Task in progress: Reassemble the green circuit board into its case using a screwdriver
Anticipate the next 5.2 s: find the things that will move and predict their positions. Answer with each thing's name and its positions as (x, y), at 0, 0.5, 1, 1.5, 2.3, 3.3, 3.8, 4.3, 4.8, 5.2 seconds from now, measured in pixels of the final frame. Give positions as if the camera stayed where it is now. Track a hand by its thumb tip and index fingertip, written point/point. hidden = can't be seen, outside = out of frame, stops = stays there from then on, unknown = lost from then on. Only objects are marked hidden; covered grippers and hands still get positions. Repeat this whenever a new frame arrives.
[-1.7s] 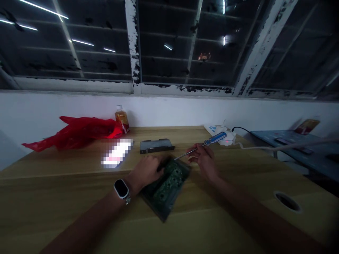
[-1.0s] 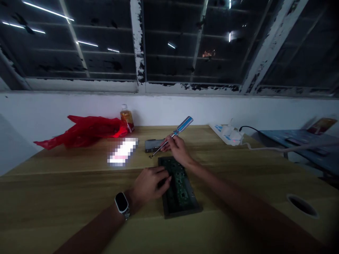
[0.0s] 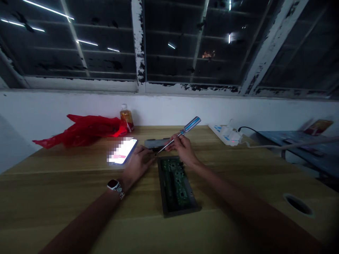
blue-handled screwdriver: (179, 135) (183, 133) (183, 127) (168, 130) (167, 131) stops
left hand: (154, 158)/(154, 153) (158, 158)/(158, 159) (166, 155)/(165, 157) (165, 155)/(165, 155) (164, 155)/(166, 156) (166, 152)/(164, 151) (167, 153)/(166, 148) (165, 152)/(168, 152) (164, 152)/(169, 155) (160, 153)/(163, 150)
right hand: (172, 134)/(172, 140) (176, 133)/(175, 140) (176, 130)/(175, 137) (162, 136)/(163, 143) (163, 140)/(161, 142) (160, 139)/(166, 143) (162, 139)/(165, 140) (162, 141)/(161, 142) (161, 138)/(162, 137) (164, 134)/(161, 133)

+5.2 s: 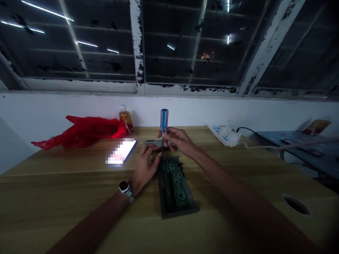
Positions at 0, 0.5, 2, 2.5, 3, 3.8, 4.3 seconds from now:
blue-handled screwdriver: (163, 132) (164, 133) (184, 132) (185, 134) (184, 134) (177, 129) (174, 126)
dark case with green circuit board: (175, 186) (176, 186) (169, 186) (166, 186) stops
left hand: (159, 154)/(161, 151) (174, 181)/(169, 189) (162, 196)/(160, 196) (162, 162)/(160, 156) (160, 162)/(160, 162) (161, 161)/(161, 163) (164, 160)/(164, 162)
right hand: (163, 135)/(160, 135) (161, 136)/(165, 135) (178, 131)/(177, 138) (177, 134)/(177, 141) (176, 135)/(177, 141) (168, 135)/(168, 141) (163, 134)/(167, 140)

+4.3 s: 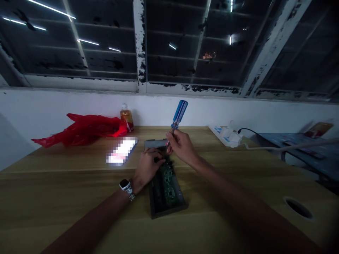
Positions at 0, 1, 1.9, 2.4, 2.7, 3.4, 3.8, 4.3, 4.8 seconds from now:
blue-handled screwdriver: (175, 126) (170, 131) (170, 130) (168, 129) (169, 130) stops
left hand: (164, 160)/(165, 161) (167, 154)/(167, 155) (167, 154)/(168, 153) (167, 150)/(170, 152) (169, 151)/(168, 150) (168, 150)/(168, 152) (170, 151)/(169, 149) (168, 150)/(172, 151) (168, 150)/(172, 152)
right hand: (164, 134)/(167, 140) (163, 137)/(165, 143) (165, 140)/(168, 143) (166, 140)/(163, 139) (164, 140)/(170, 141) (163, 138)/(170, 140) (165, 138)/(168, 139) (166, 139)/(166, 140) (168, 135)/(166, 132)

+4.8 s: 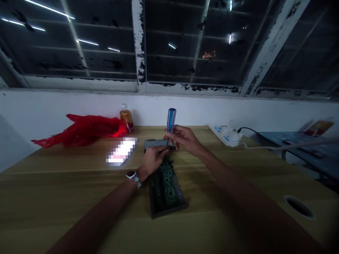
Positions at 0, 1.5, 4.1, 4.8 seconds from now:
blue-handled screwdriver: (169, 131) (194, 180) (196, 191) (196, 191)
dark case with green circuit board: (166, 186) (170, 180) (168, 168) (167, 142)
gray metal case cover: (159, 144) (159, 144) (167, 160) (169, 140)
left hand: (168, 150)/(172, 151) (161, 169)/(153, 180) (152, 151)/(157, 150) (150, 156)/(152, 158)
right hand: (168, 135)/(165, 132) (186, 170)/(194, 179) (174, 166)/(172, 156) (177, 152)/(172, 138)

